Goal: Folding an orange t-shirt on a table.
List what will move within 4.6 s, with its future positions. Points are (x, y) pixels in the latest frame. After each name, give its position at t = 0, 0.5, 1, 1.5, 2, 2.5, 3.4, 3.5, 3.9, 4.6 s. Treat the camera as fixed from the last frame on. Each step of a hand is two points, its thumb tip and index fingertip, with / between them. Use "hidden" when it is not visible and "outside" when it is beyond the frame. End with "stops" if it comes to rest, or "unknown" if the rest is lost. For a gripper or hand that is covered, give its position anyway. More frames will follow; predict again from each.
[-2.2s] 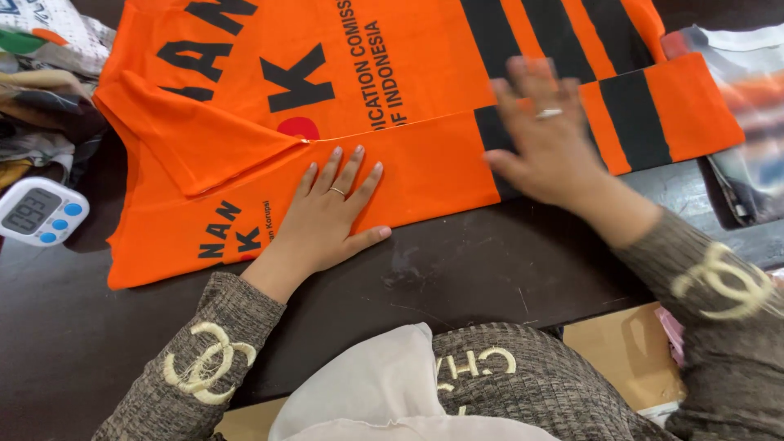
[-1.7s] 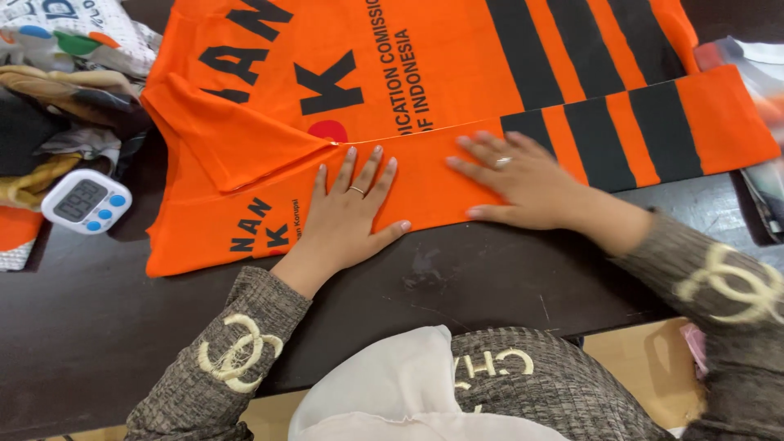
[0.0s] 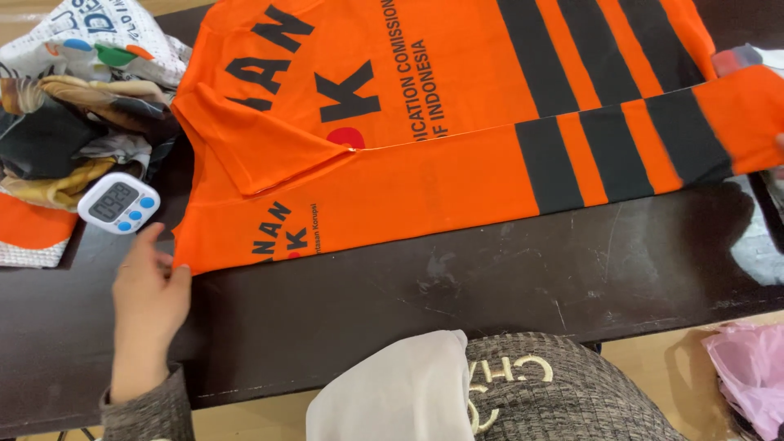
orange t-shirt with black stripes and lettering: (423, 92) (438, 117) (425, 126) (422, 132) (422, 133) (420, 135) (421, 139) stops
left hand: (181, 266)/(158, 226) (189, 328)/(136, 267) (154, 253)/(97, 192) (171, 200)/(165, 161) (175, 208)/(174, 166) (192, 205)/(180, 163) (190, 205)/(183, 166) (190, 207)/(184, 167) stops

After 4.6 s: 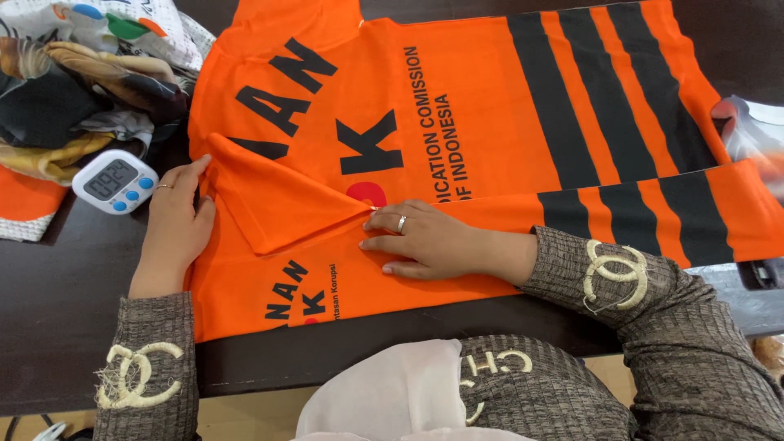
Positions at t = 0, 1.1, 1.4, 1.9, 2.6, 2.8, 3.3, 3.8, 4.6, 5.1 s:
left hand: (208, 199)/(206, 158) (209, 198)/(210, 157) (207, 195)/(206, 153) (199, 181)/(205, 142) (197, 178)/(209, 143) (199, 176)/(210, 140) (197, 178)/(209, 143) (195, 181)/(206, 146) (200, 185)/(207, 148) (202, 192)/(209, 149)

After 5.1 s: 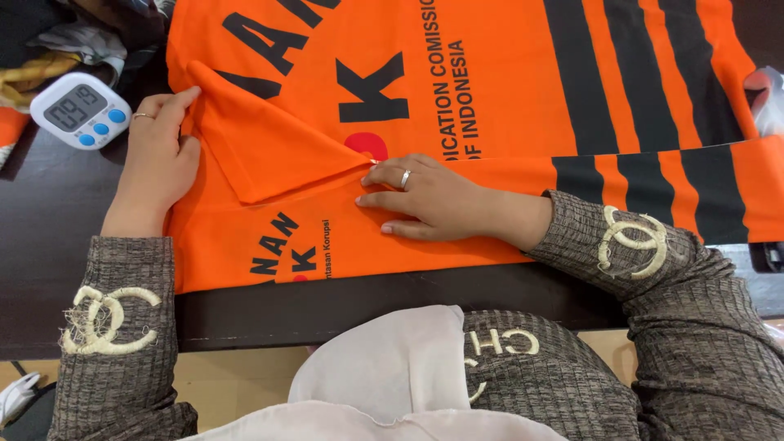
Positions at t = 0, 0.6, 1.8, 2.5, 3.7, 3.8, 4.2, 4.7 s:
left hand: (187, 140)/(195, 92) (190, 143)/(198, 97) (191, 145)/(199, 99) (264, 186)/(264, 142) (243, 168)/(257, 141) (240, 157)/(259, 131) (280, 157)/(297, 122) (277, 178)/(301, 115)
right hand: (385, 228)/(360, 201) (385, 232)/(360, 203) (385, 232)/(360, 203) (625, 174)/(630, 123) (361, 254)/(333, 235) (340, 247)/(315, 232) (336, 199)/(302, 174) (340, 193)/(344, 177)

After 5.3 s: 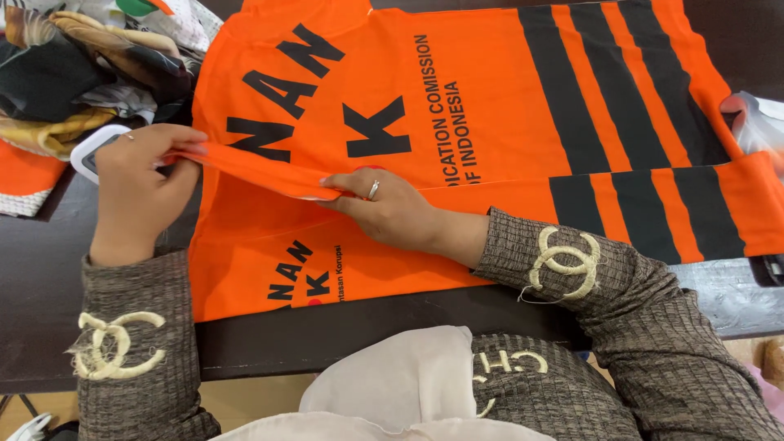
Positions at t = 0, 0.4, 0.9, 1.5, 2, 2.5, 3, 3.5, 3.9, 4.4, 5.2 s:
orange t-shirt with black stripes and lettering: (446, 135) (444, 133) (455, 133) (450, 130) (457, 124) (455, 127) (459, 122) stops
left hand: (191, 152)/(200, 139) (175, 161)/(185, 142) (210, 218)/(236, 197) (230, 177)/(220, 145) (226, 260)/(205, 203) (209, 271)/(190, 221) (192, 271)/(148, 214) (256, 272)/(231, 207) (352, 289)/(349, 250) (362, 279)/(371, 248) (327, 225)/(312, 152)
right hand: (346, 210)/(332, 204) (344, 216)/(338, 214) (355, 254)/(345, 247) (355, 271)/(325, 266) (361, 263)/(333, 257) (362, 242)/(341, 234) (372, 252)/(355, 242) (377, 243)/(349, 229) (392, 191)/(369, 176) (384, 176)/(375, 170) (350, 250)/(337, 178)

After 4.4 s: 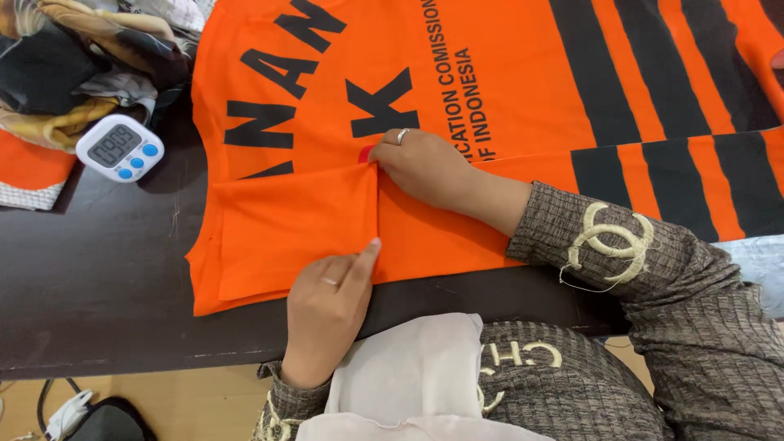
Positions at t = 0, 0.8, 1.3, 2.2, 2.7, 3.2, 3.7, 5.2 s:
orange t-shirt with black stripes and lettering: (458, 105) (460, 102) (446, 118) (443, 120) (450, 117) (444, 133) (447, 133) (439, 137)
left hand: (363, 271)/(370, 239) (329, 217)/(312, 143) (222, 182)/(210, 125) (218, 196)/(221, 144) (220, 192)/(223, 141) (266, 327)/(191, 264) (215, 316)/(169, 279) (151, 331)/(126, 329)
right hand: (385, 164)/(376, 158) (353, 241)/(337, 169) (353, 301)/(308, 235) (365, 362)/(318, 332) (368, 365)/(316, 353) (664, 207)/(685, 149) (746, 202)/outside unknown

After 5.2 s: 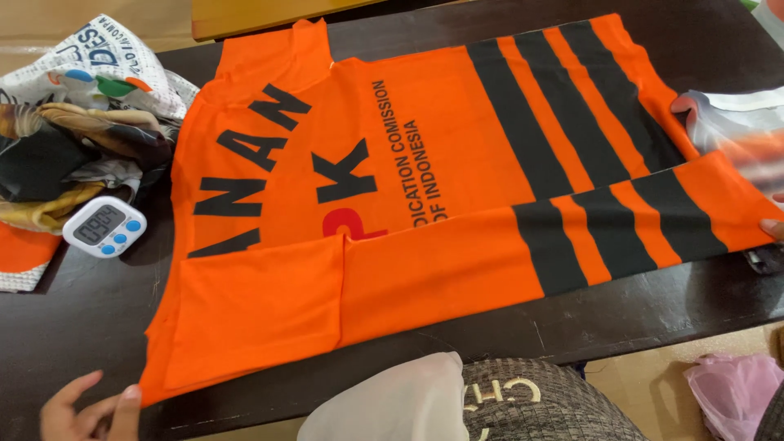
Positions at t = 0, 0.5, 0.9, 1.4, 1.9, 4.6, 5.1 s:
orange t-shirt with black stripes and lettering: (410, 179) (399, 175) (401, 178) (393, 190) (398, 182) (396, 190) (401, 193)
left hand: (131, 388)/(104, 387) (137, 343)/(91, 315) (200, 274)/(214, 222) (166, 284)/(166, 244) (188, 270)/(175, 240) (138, 386)/(87, 370) (139, 397)/(120, 389)

